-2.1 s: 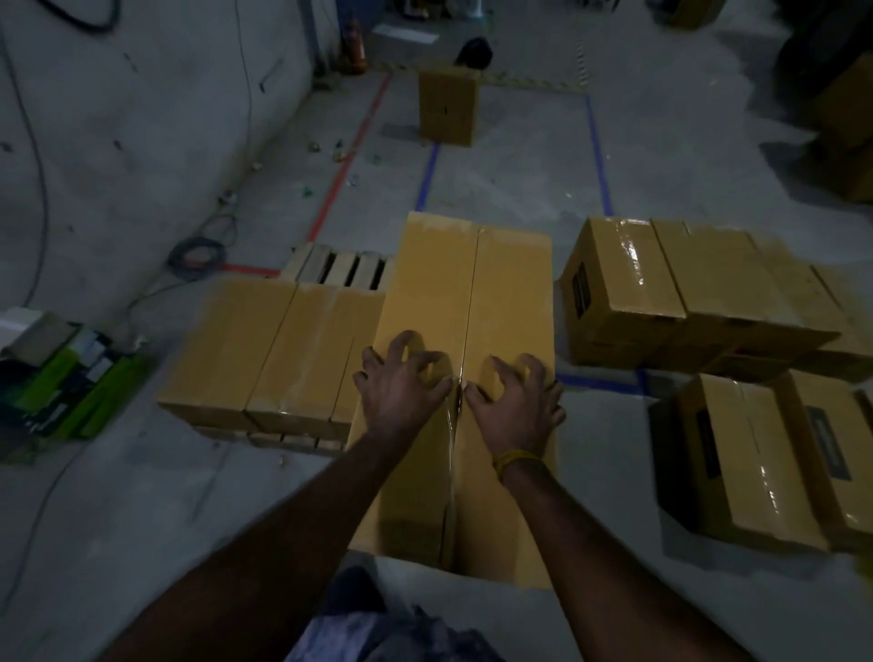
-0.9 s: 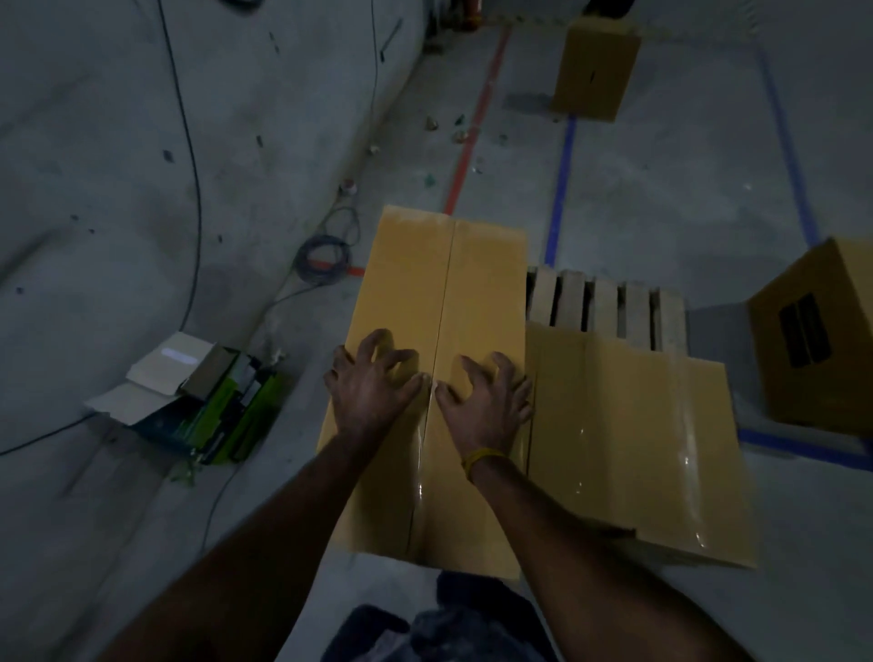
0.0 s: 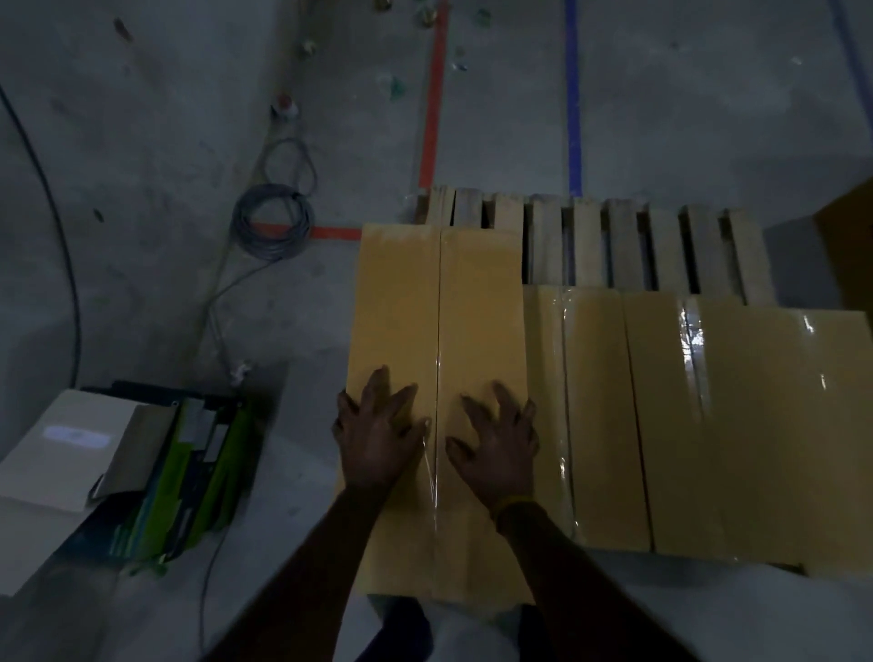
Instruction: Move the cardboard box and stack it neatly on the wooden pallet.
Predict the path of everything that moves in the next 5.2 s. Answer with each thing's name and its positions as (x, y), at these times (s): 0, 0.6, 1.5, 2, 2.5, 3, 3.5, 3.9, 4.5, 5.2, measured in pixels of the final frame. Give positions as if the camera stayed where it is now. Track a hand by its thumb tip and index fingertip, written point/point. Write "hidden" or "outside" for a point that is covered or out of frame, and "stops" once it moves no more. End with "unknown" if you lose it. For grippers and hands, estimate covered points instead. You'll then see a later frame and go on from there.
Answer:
taped brown cardboard box: (436, 407) (441, 387) stops
left hand: (428, 424)/(410, 387) (455, 478)/(436, 423) outside outside unknown
right hand: (446, 442)/(466, 395) (489, 484)/(516, 425) outside unknown

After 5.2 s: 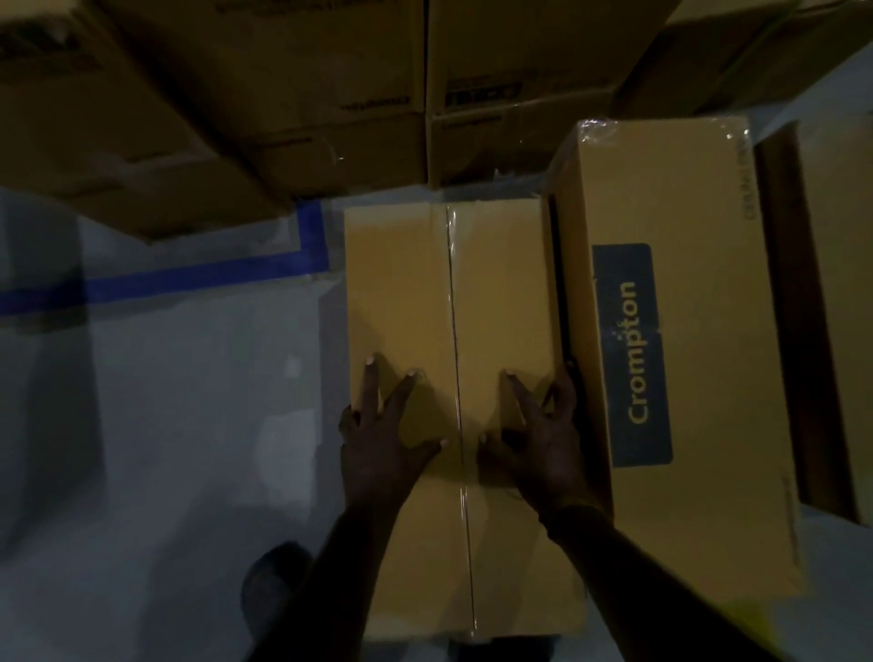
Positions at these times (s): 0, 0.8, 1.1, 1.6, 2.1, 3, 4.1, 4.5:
taped brown cardboard box: (460, 410) outside hidden hidden hidden hidden hidden hidden

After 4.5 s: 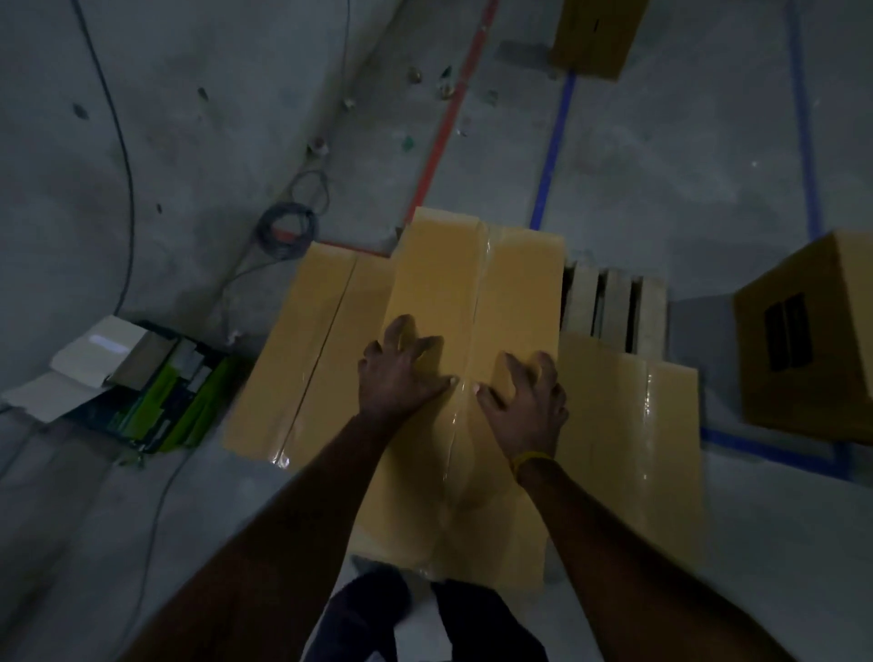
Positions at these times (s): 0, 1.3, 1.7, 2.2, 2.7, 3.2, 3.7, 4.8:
taped brown cardboard box: (461, 386) (433, 387) (433, 387) (433, 387) (433, 387) hidden hidden hidden
left hand: (454, 385)/(433, 338) (415, 412)/(417, 372) (476, 493)/(486, 437) outside outside outside outside outside
right hand: (479, 388)/(510, 357) (438, 425)/(463, 388) (513, 528)/(553, 479) outside outside outside outside outside

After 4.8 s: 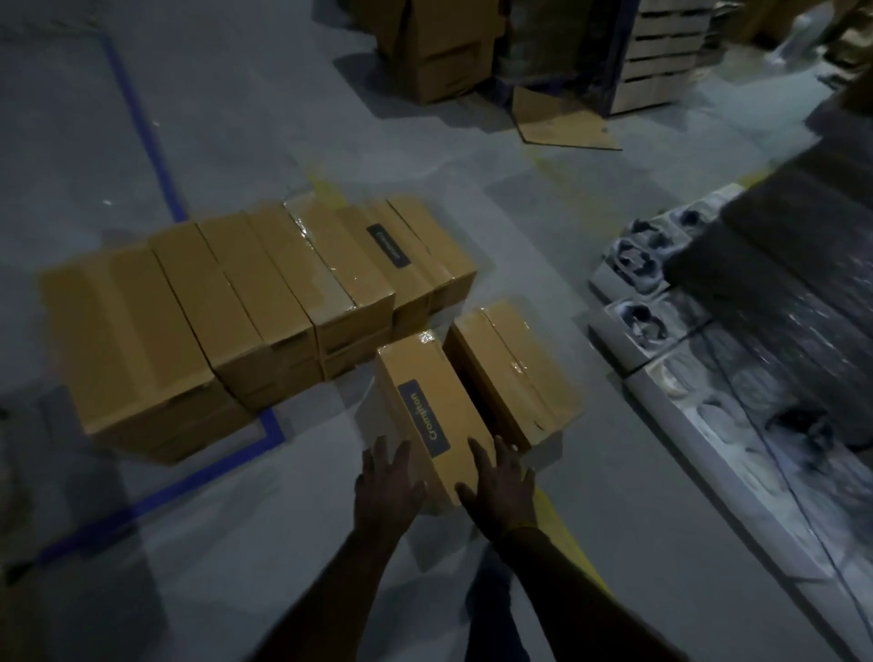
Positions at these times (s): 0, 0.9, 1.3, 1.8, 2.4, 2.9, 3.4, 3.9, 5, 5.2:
brown Crompton cardboard box: (434, 416) (428, 413) (424, 420) (420, 422) (452, 420) (449, 422) (405, 447) (300, 474) outside outside
left hand: (423, 479)/(404, 436) (449, 438)/(422, 427) (442, 432)/(417, 427) (432, 435)/(413, 432) (445, 441)/(429, 425) (450, 446)/(428, 427) (400, 453)/(382, 446) (266, 533)/(231, 511) unknown
right hand: (459, 480)/(476, 434) (460, 433)/(466, 412) (441, 441)/(455, 419) (452, 429)/(455, 412) (464, 442)/(466, 427) (459, 443)/(465, 421) (416, 454)/(420, 436) (302, 522)/(315, 481) unknown

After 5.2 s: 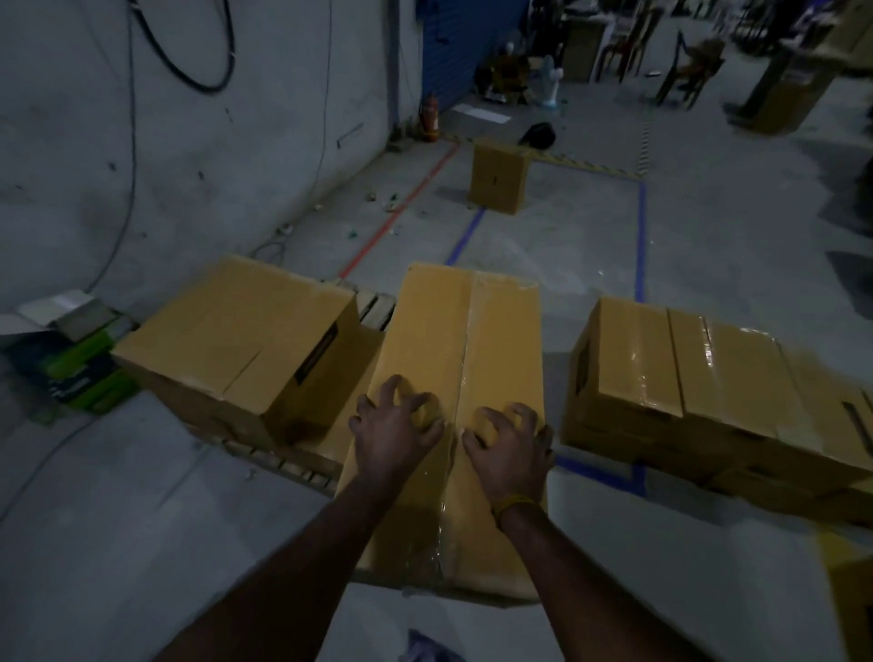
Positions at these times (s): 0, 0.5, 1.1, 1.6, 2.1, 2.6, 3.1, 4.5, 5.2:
brown Crompton cardboard box: (454, 423) (398, 370) (365, 372) (356, 375) stops
left hand: (444, 427)/(424, 395) (384, 357)/(375, 337) (347, 358)/(343, 352) (334, 377)/(331, 360) (329, 382)/(334, 363) (415, 437)/(424, 406) (588, 546)/(597, 495) outside outside
right hand: (464, 432)/(484, 415) (400, 366)/(417, 358) (356, 374)/(373, 368) (343, 384)/(361, 371) (353, 379)/(376, 362) (441, 450)/(475, 425) (629, 592)/(679, 574) outside outside

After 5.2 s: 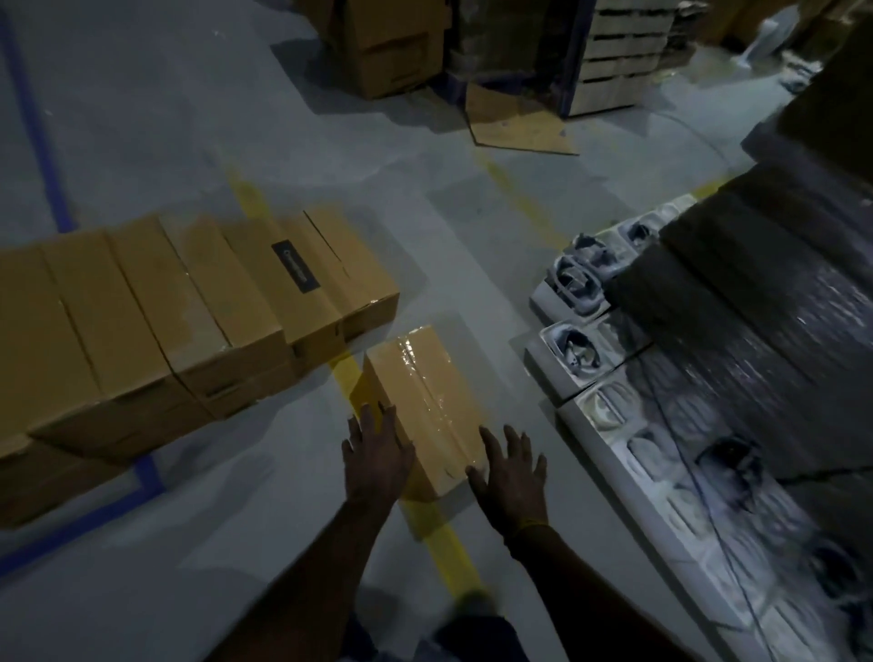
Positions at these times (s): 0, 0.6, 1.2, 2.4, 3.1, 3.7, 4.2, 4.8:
taped brown cardboard box: (427, 410) (427, 410) (425, 404) (350, 400) outside outside outside outside
left hand: (412, 443)/(386, 406) (447, 401)/(423, 393) (439, 418)/(416, 411) (376, 474)/(331, 447) outside unknown
right hand: (470, 464)/(486, 424) (471, 398)/(473, 380) (454, 419)/(462, 396) (421, 443)/(433, 388) outside unknown

